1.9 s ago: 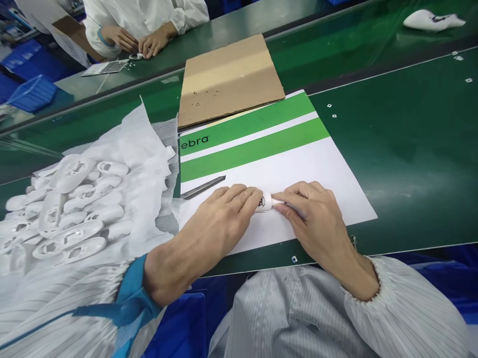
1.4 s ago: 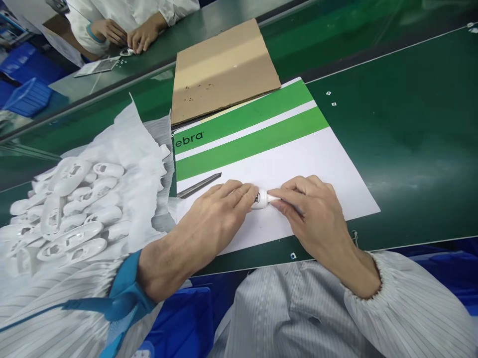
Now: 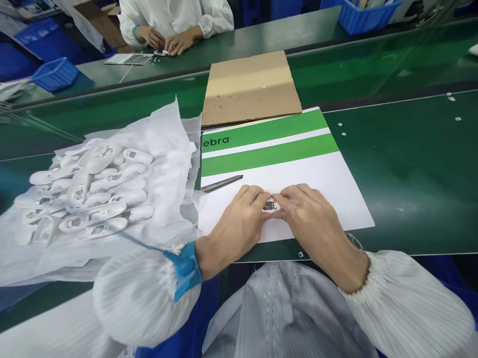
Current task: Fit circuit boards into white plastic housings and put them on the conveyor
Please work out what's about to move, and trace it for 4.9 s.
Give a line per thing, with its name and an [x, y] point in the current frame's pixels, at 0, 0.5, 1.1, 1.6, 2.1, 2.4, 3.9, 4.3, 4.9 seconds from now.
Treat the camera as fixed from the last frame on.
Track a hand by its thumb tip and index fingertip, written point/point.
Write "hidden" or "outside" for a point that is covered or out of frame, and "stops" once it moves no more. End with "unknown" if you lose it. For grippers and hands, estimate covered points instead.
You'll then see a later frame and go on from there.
white plastic device with fitted cover: [270, 205] [266, 205] [272, 207] [289, 220] [282, 209] [287, 210] [335, 70] [360, 65] [360, 65]
white housing with green circuit board: hidden hidden hidden hidden hidden hidden hidden [202, 73] [219, 70]
left hand: [269, 208]/[276, 201] [272, 203]/[275, 198] [277, 187]/[273, 195] [298, 231]/[301, 213] [264, 216]/[271, 202] [287, 224]/[289, 202] [234, 140]/[238, 137] [238, 143]/[240, 143] [222, 89]/[216, 84]
right hand: [282, 206]/[274, 198] [283, 205]/[274, 207] [278, 211]/[273, 207] [298, 215]/[284, 205] [298, 213]/[299, 201] [297, 208]/[293, 198] [329, 72]/[334, 74] [274, 133]/[268, 125] [276, 119]/[276, 109]

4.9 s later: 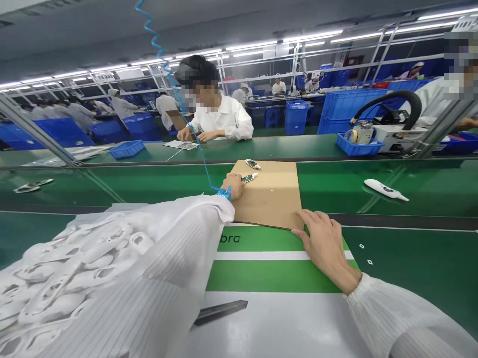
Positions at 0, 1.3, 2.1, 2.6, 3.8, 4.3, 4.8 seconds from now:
white housing with green circuit board: [249, 178] outside outside outside outside outside outside
white plastic cover with window: hidden hidden [235, 351] outside outside outside outside
right hand: [296, 225]/[295, 213] outside/[305, 343] outside/[310, 348] outside/[315, 350] outside/[303, 339] outside outside

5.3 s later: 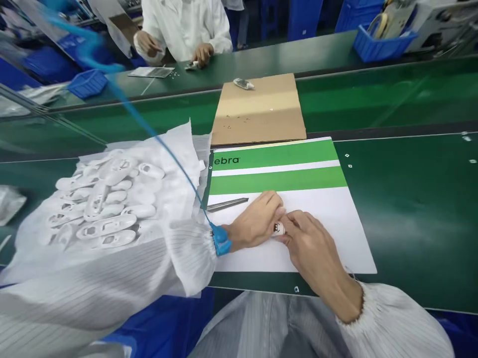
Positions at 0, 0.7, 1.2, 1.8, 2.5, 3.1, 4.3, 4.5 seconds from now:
white housing with green circuit board: [277, 230] [287, 240] [289, 240] [350, 110] [456, 140] stops
white housing with green circuit board: [243, 84] [243, 84] [243, 84] [243, 84] [243, 84] [251, 97] [267, 218] [266, 219]
white plastic cover with window: [277, 229] [287, 237] [289, 238] [351, 109] [456, 139] stops
white plastic cover with window: [151, 170] [151, 170] [151, 170] [151, 170] hidden hidden [157, 169] [165, 170]
left hand: [285, 207]/[283, 214] [277, 245]/[279, 228] [285, 252]/[289, 236] [251, 185]/[255, 176] [226, 100]/[229, 103] [252, 100]/[250, 99] [161, 158]/[152, 172] [178, 162]/[168, 168]
right hand: [284, 229]/[280, 221] [312, 238]/[298, 224] [313, 239]/[298, 223] [361, 111]/[362, 112] [279, 166]/[272, 167] [280, 162]/[272, 166] [282, 224]/[279, 213] [286, 227]/[280, 212]

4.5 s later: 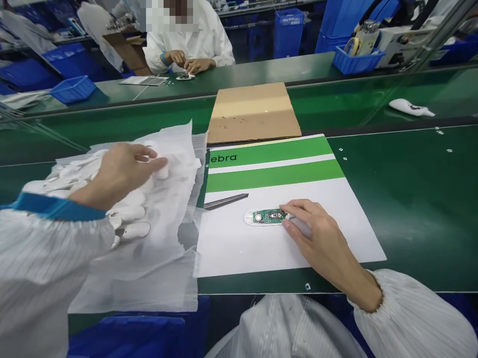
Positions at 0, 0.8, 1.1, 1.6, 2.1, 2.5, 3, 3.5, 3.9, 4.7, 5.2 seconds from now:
white housing with green circuit board: [267, 216] [281, 216] [282, 216] [283, 214] [280, 211] [280, 216] [270, 216] [271, 219] [271, 221] [272, 220] [287, 236]
white plastic cover with window: [158, 170] [278, 213] [278, 213] [280, 212] [279, 209] [280, 215] [270, 214] [271, 218] [271, 221] [272, 218] [287, 235]
left hand: [174, 159]/[162, 166] [273, 219]/[282, 210] [274, 217]/[279, 214] [277, 219]/[283, 211] [277, 217]/[279, 207] [296, 222]/[290, 213] [267, 220]/[270, 208] [272, 221]/[278, 218] [274, 223]/[275, 218] [278, 220]/[268, 211] [291, 252]/[294, 233]
right hand: [290, 221]/[281, 207] [296, 216]/[287, 211] [295, 216]/[287, 212] [294, 215]/[286, 214] [280, 214]/[280, 202] [287, 221]/[281, 210] [291, 210]/[280, 205] [284, 220]/[276, 212] [283, 217]/[280, 218] [279, 225]/[283, 214] [296, 228]/[290, 222]

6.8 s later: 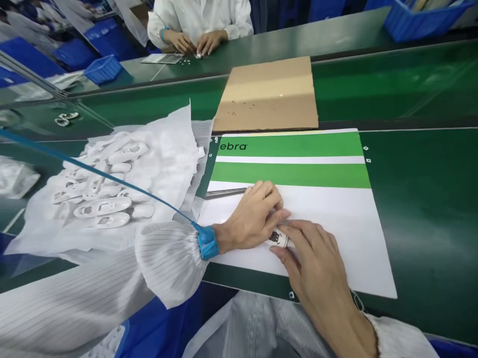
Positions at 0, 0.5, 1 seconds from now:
white housing with green circuit board: [278, 239] [332, 206] hidden
white plastic cover with window: [278, 238] [332, 204] hidden
left hand: [290, 212]/[281, 214] [267, 152]/[266, 149] [260, 155]/[260, 154]
right hand: [277, 244]/[278, 232] [343, 209]/[337, 198] unknown

